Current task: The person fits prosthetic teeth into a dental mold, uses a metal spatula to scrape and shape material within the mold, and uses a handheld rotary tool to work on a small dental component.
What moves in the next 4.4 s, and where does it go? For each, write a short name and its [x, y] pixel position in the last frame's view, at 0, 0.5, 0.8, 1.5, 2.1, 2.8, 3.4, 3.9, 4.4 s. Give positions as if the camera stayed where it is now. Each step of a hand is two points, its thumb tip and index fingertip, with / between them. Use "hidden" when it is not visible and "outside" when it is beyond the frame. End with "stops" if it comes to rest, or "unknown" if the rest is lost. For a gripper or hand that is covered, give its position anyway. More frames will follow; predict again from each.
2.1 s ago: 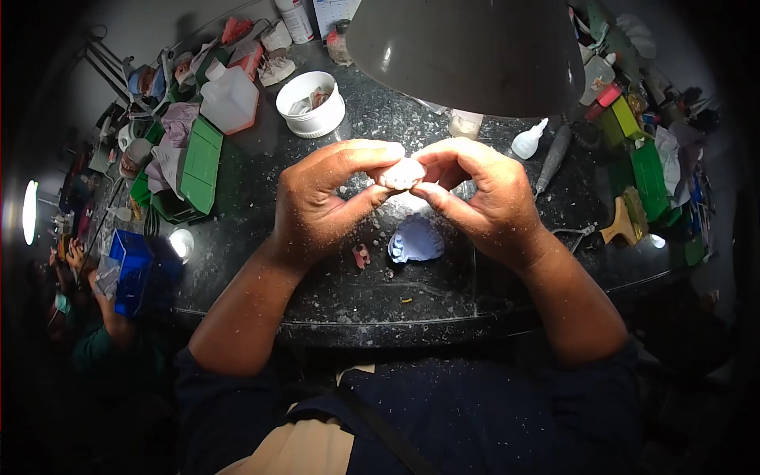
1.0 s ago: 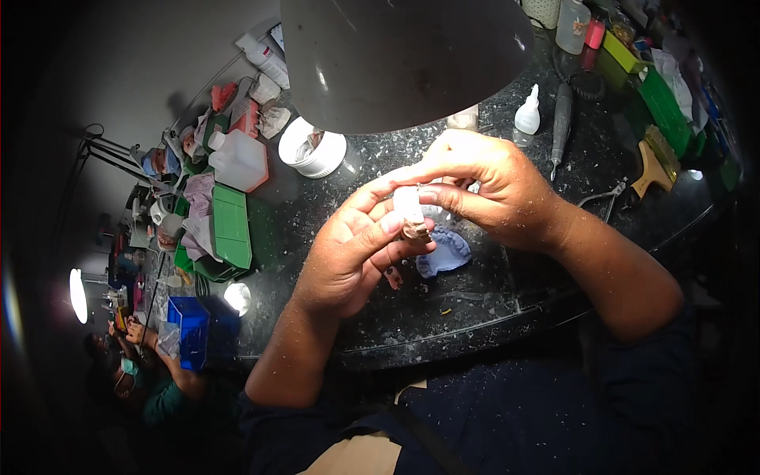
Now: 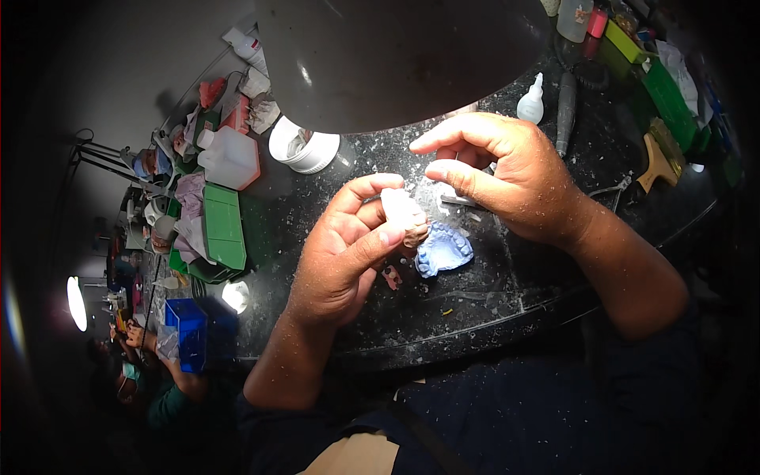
beige plaster dental cast: [405, 215] [291, 189] [198, 274] [165, 459] [161, 465] hidden hidden hidden hidden
small pink partial denture: [392, 277] [392, 277] [392, 277] [392, 277] [392, 277] [392, 277] [392, 277] [391, 220] [420, 190]
left hand: [396, 228]/[396, 178] [282, 214]/[259, 172] [197, 295]/[175, 271] outside/[158, 464] outside/[163, 468] [179, 450]/[164, 425] [390, 294]/[375, 264] [387, 249]/[379, 217] [410, 201]/[409, 177]
right hand: [440, 171]/[425, 153] [441, 165]/[430, 147] [438, 164]/[430, 152] [428, 155]/[425, 151] [440, 156]/[428, 151] [425, 223]/[421, 195] [427, 219]/[430, 193] [424, 230]/[419, 199] [432, 197]/[424, 182]

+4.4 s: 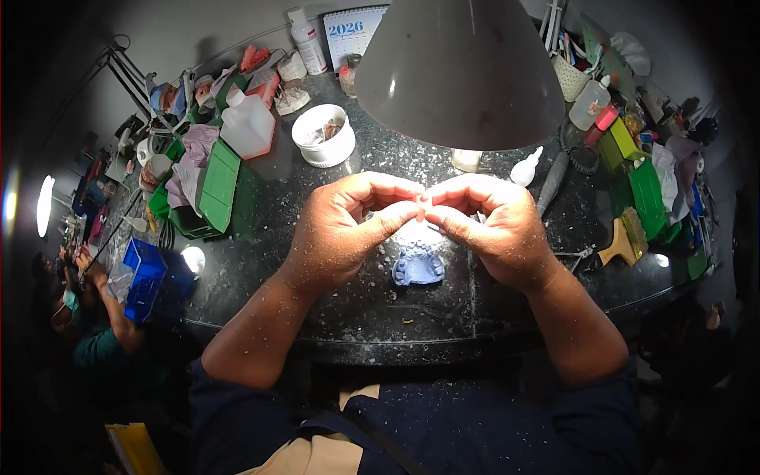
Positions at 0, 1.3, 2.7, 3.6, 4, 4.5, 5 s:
small pink partial denture: [423, 207] [439, 204] hidden hidden hidden hidden hidden
folded paper slips: hidden [137, 435] [137, 435] [163, 313] [144, 300] [157, 303] [114, 271]
left hand: [413, 212]/[417, 194] [431, 203]/[423, 199] [195, 316]/[218, 306] [135, 339]/[141, 320] [116, 358]/[119, 335] [130, 359]/[138, 330] [368, 232]/[375, 170]
right hand: [433, 214]/[428, 202] [468, 195]/[462, 178] [193, 330]/[172, 317] [189, 302]/[176, 286] [132, 250]/[139, 237] [182, 301]/[163, 270] [127, 239]/[133, 212]

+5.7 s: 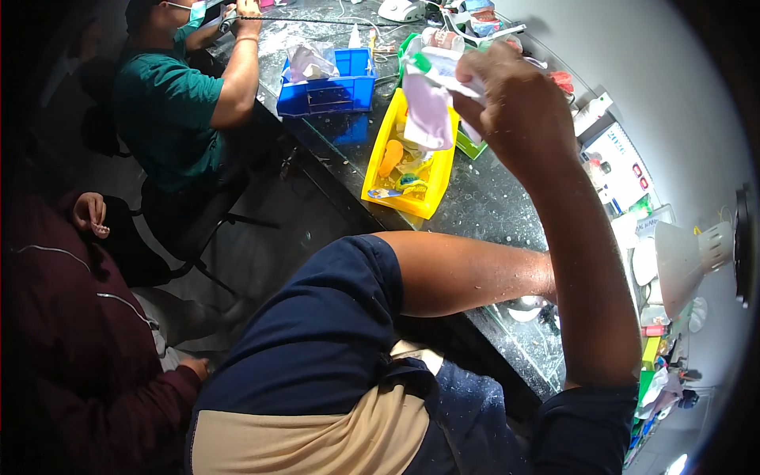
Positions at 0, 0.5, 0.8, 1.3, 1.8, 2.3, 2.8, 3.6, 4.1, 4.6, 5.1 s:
small pink partial denture: hidden hidden hidden hidden hidden [581, 279] [575, 272] [577, 254] [579, 261] [581, 268] hidden
folded paper slips: [432, 95] [412, 129] [415, 107] [516, 94] [457, 92] [415, 138] stops
left hand: [612, 301]/[617, 281] [604, 311]/[609, 291] [604, 310]/[609, 291] [604, 307]/[605, 289] [588, 305]/[586, 291] [580, 289]/[577, 276] [574, 268]/[579, 262] [577, 263]/[579, 254] [575, 268]/[574, 260] [579, 277]/[581, 266] [571, 292]/[572, 281]
right hand: [458, 95]/[470, 73] [403, 156]/[422, 106] [426, 118]/[436, 99] [560, 90]/[547, 73] [479, 95]/[479, 82] [443, 241]/[461, 165] [630, 358]/[633, 352] [651, 367]/[647, 361] [609, 362]/[619, 348] [678, 426]/[717, 363] [544, 238]/[564, 175]

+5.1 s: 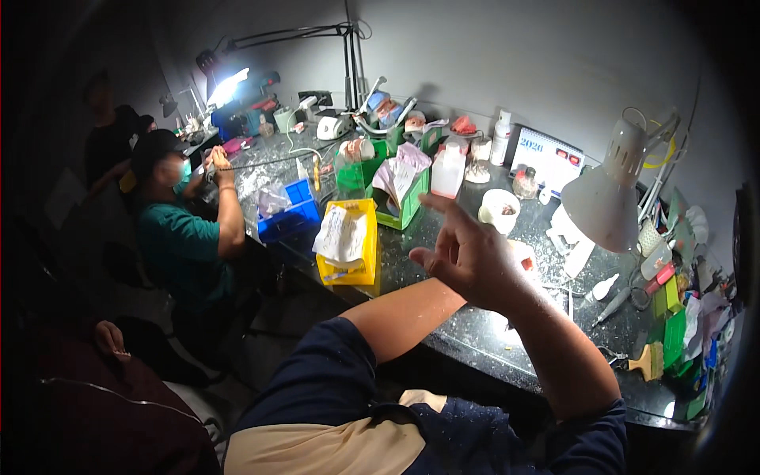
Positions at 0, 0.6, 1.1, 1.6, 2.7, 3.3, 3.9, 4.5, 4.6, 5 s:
left hand: [529, 290]/[528, 280] [515, 288]/[513, 275] [519, 272]/[517, 266] [517, 235]/[513, 234] [529, 264]/[533, 247] [530, 266]/[529, 256] [528, 265]/[529, 251] [529, 265]/[529, 261] stops
right hand: [415, 258]/[426, 208] [505, 295]/[512, 294] [483, 314]/[495, 312] [507, 241]/[500, 267] [539, 270]/[543, 257] stops

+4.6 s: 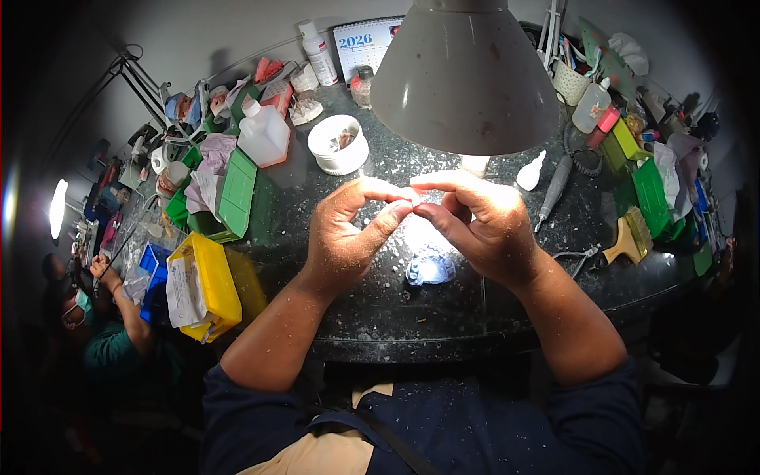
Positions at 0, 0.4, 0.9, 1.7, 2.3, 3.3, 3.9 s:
small pink partial denture: [413, 197] [414, 198] [409, 203] [408, 200] [412, 198] [445, 201] [416, 229]
blue dental cast: [429, 267] [429, 267] [429, 267] [429, 267] [429, 267] [381, 174] [378, 170]
left hand: [403, 208]/[404, 201] [403, 208]/[404, 201] [395, 206]/[401, 201] [396, 206]/[409, 202] [406, 212]/[407, 200] [386, 216]/[354, 152] [385, 212]/[352, 151]
right hand: [422, 210]/[419, 183] [422, 211]/[420, 185] [419, 215]/[422, 190] [423, 211]/[421, 195] [427, 205]/[431, 189] [451, 209]/[458, 198] [425, 239]/[428, 228]

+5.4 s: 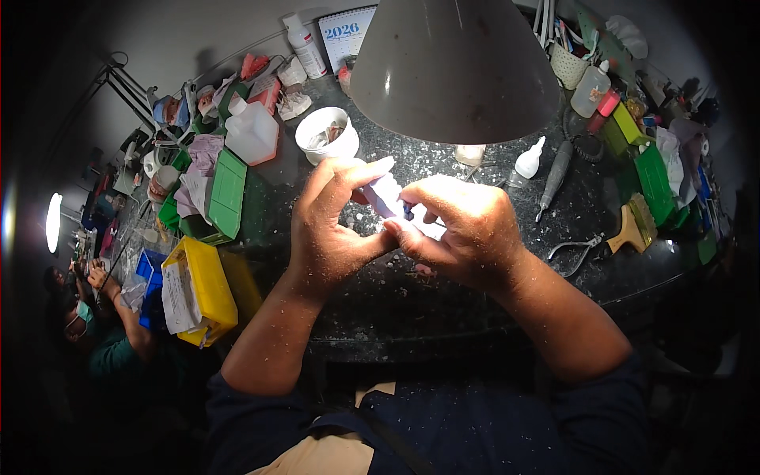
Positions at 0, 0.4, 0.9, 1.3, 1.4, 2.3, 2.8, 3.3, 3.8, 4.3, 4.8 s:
small pink partial denture: [424, 270] [424, 270] [424, 270] [424, 270] [424, 270] [424, 270] [424, 270] [424, 270] [424, 270] [424, 243] [425, 212]
gray handheld rotary tool: [555, 176] [555, 176] [555, 176] [555, 176] [555, 176] [555, 176] [555, 176] [555, 176] [557, 181] [600, 226] [481, 217]
left hand: [414, 228]/[387, 163] [404, 223]/[388, 167] [402, 224]/[388, 171] [406, 219]/[380, 153] [371, 192]/[377, 154] [333, 167]/[407, 188] [334, 163]/[403, 183] [390, 215]/[377, 169] [401, 225]/[387, 178] [427, 266]/[433, 252] [416, 227]/[419, 193]
right hand: [394, 227]/[409, 198] [392, 228]/[412, 204] [392, 230]/[417, 213] [388, 236]/[415, 199] [399, 224]/[421, 195] [416, 199]/[424, 197] [421, 195]/[433, 189] [541, 143]/[548, 146] [571, 183]/[554, 167] [581, 222]/[581, 198] [440, 249]/[476, 215]

